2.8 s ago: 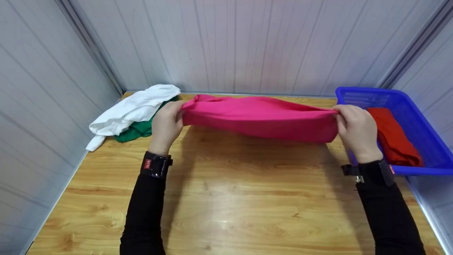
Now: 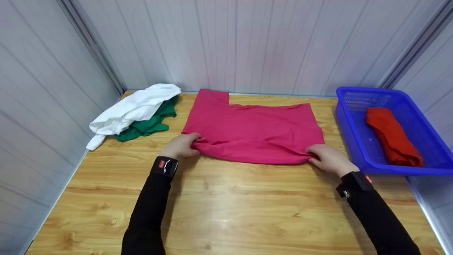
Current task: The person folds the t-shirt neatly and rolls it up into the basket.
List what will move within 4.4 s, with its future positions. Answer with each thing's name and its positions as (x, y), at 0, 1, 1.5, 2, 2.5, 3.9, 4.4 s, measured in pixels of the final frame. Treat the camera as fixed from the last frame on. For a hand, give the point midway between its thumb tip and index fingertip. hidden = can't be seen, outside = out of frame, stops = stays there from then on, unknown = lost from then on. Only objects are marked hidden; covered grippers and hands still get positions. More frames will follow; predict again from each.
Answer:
left hand: (198, 144) (200, 146) (201, 140) (203, 140) (203, 139) (191, 121) unknown
right hand: (305, 155) (304, 154) (304, 150) (303, 148) (309, 146) (322, 142) unknown

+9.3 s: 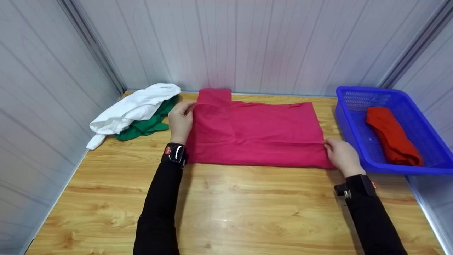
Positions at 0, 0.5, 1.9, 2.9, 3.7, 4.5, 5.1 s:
pink t-shirt: (255, 132) (255, 132) (254, 132) (254, 132) (254, 136) (254, 142) (252, 147)
left hand: (192, 102) (193, 101) (195, 127) (193, 150) (192, 154) (189, 160) (187, 165)
right hand: (322, 143) (321, 142) (315, 147) (314, 158) (315, 163) (316, 171) (317, 178)

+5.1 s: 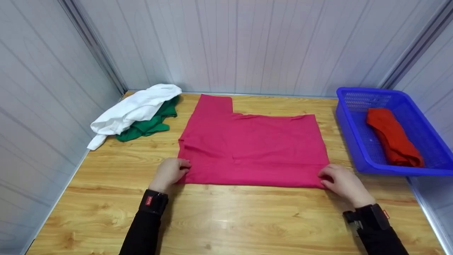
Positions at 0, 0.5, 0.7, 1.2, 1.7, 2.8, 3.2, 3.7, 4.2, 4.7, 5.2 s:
pink t-shirt: (253, 148) (253, 153) (253, 155) (253, 158) (253, 160) stops
left hand: (187, 166) (185, 171) (184, 173) (184, 177) (183, 181) (187, 162) (187, 148) (187, 135) (189, 130) stops
right hand: (317, 179) (318, 185) (318, 187) (319, 190) (320, 193) (321, 174) (317, 158) (314, 144) (313, 136) (314, 131) (313, 129)

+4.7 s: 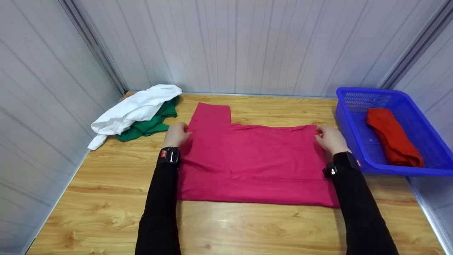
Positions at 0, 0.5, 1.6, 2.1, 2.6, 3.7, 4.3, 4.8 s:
left hand: (187, 130) (186, 128) (187, 130) (193, 129) (205, 138) (198, 136) (183, 131) (185, 137)

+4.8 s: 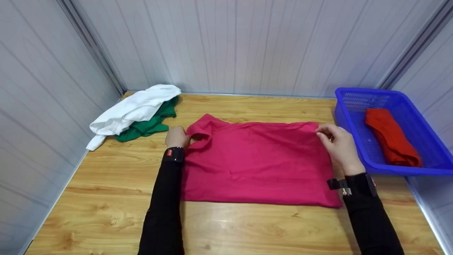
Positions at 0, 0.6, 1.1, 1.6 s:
left hand: (184, 137) (185, 132) (182, 116) (186, 105)

